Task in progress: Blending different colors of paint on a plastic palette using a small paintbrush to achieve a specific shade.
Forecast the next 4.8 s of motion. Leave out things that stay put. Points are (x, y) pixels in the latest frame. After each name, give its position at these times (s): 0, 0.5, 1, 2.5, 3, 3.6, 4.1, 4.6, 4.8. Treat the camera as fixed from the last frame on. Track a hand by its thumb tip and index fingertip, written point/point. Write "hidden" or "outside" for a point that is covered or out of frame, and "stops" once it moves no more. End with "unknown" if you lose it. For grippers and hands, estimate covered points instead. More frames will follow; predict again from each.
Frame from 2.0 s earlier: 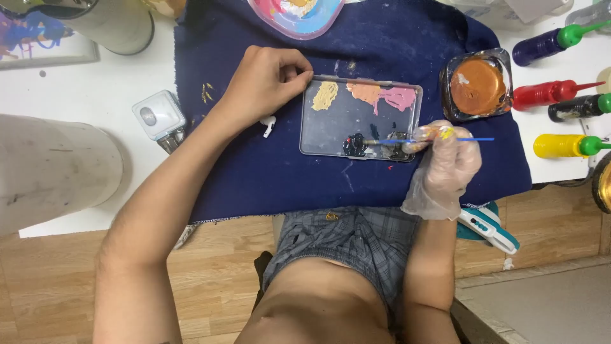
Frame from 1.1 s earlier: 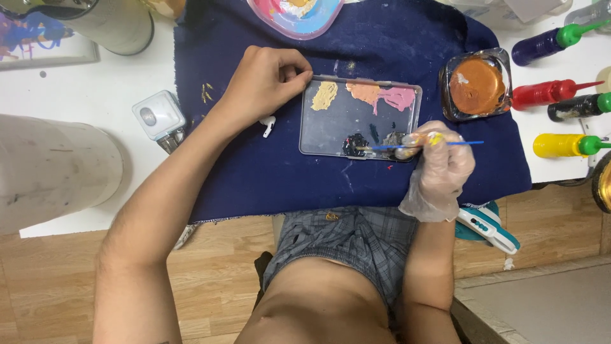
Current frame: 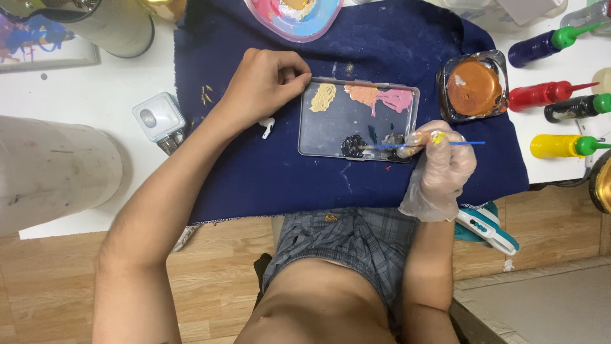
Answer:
right hand: (436, 135)/(419, 141) (444, 132)/(426, 143) (445, 131)/(426, 141) (427, 141)/(408, 146) (422, 141)/(404, 144) (430, 141)/(416, 146) (436, 137)/(416, 143) (429, 141)/(410, 144) (436, 134)/(416, 140)

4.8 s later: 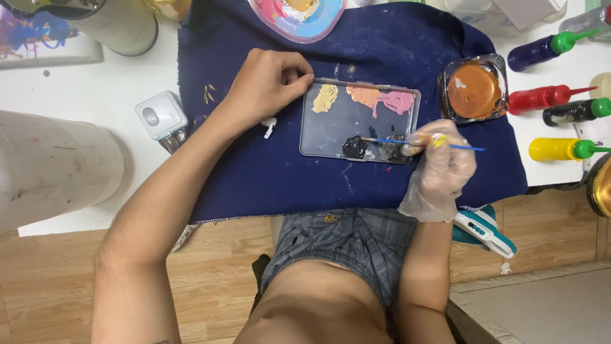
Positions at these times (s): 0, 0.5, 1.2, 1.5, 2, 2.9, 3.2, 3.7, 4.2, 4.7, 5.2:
small blue paintbrush: (418, 143) (422, 147) (412, 153) (418, 152) (413, 152) (429, 149) (433, 147) (432, 149) (422, 149) (407, 149) (419, 150)
right hand: (437, 136)/(417, 141) (440, 139)/(420, 142) (425, 148)/(415, 146) (431, 145)/(420, 145) (426, 147)/(412, 149) (448, 143)/(431, 144) (455, 142)/(437, 142) (449, 141)/(434, 142) (439, 141)/(421, 144) (422, 144)/(410, 145) (436, 140)/(420, 143)

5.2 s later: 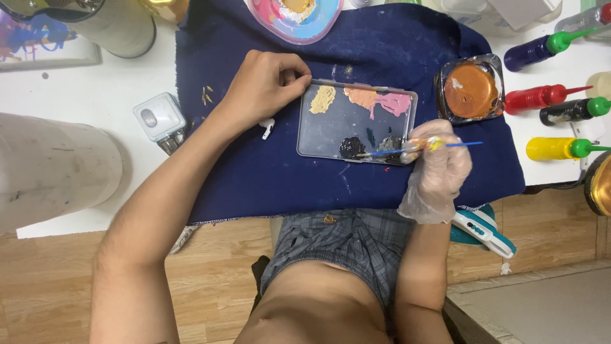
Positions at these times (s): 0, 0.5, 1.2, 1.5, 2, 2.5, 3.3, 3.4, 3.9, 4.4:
small blue paintbrush: (416, 150) (421, 146) (424, 147) (432, 143) (428, 141) (393, 143) (398, 145) (401, 146) (420, 144) (428, 135)
right hand: (433, 140)/(418, 143) (438, 137)/(423, 139) (440, 141)/(424, 141) (457, 138)/(441, 138) (454, 135)/(434, 136) (410, 147)/(391, 140) (418, 146)/(405, 141) (418, 146)/(405, 140) (442, 146)/(433, 141) (459, 140)/(441, 137)

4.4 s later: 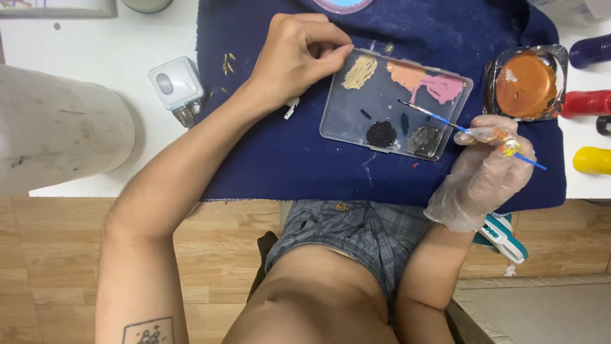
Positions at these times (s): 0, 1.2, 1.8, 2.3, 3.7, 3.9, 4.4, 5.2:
small blue paintbrush: (472, 134) (445, 142) (441, 139) (443, 141) (464, 137) (465, 137) (480, 137) (515, 139)
left hand: (347, 45)/(350, 51) (360, 49)/(357, 58) (359, 50)/(358, 58) (358, 50)/(357, 58) (359, 50)/(358, 57) (359, 51)/(358, 58) (360, 49)/(358, 57) (352, 53)/(351, 63)
right hand: (509, 144)/(486, 138) (476, 157)/(456, 146) (467, 155)/(447, 147) (467, 154)/(451, 143) (490, 148)/(473, 139) (486, 149)/(477, 139) (509, 153)/(500, 143) (554, 152)/(537, 151)

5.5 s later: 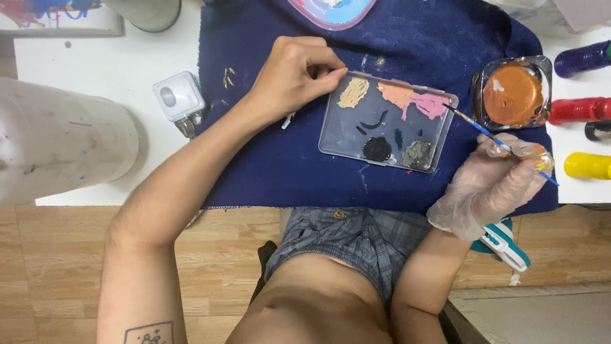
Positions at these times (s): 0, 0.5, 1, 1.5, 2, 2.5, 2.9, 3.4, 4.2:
small blue paintbrush: (500, 143) (533, 177) (495, 180) (496, 190) (490, 176) (490, 174) (489, 172) (490, 172) (505, 164)
clear rectangular plastic palette: (387, 121) (387, 123) (383, 125) (392, 134) (380, 121) (380, 121) (380, 122) (380, 120) (386, 121)
left hand: (345, 70)/(343, 77) (345, 70)/(345, 75) (338, 74)/(337, 78) (351, 82)/(348, 85) (336, 66)/(333, 73) (333, 71)/(333, 74) (333, 71)/(333, 77) (333, 70)/(332, 76) (300, 33)/(302, 41)
right hand: (534, 157)/(528, 159) (572, 188)/(540, 185) (522, 177)/(503, 186) (528, 193)/(511, 195) (525, 176)/(499, 185) (527, 176)/(506, 185) (524, 177)/(503, 182) (527, 176)/(507, 185) (529, 173)/(513, 165)

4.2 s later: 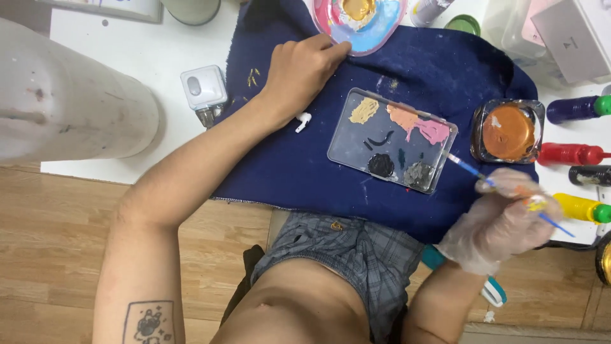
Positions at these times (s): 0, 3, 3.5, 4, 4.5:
small blue paintbrush: (506, 191) (518, 237) (482, 215) (447, 189) (418, 176)
orange-brown wooden spatula: hidden (473, 95) (393, 145) (356, 155) (359, 158)
left hand: (329, 49)/(331, 57) (470, 107)/(450, 109) (396, 132)/(391, 106) (352, 155)/(347, 127) (356, 161)/(354, 134)
right hand: (528, 201)/(513, 192) (531, 259)/(522, 248) (493, 238)/(483, 219) (432, 217)/(429, 196) (403, 203)/(400, 182)

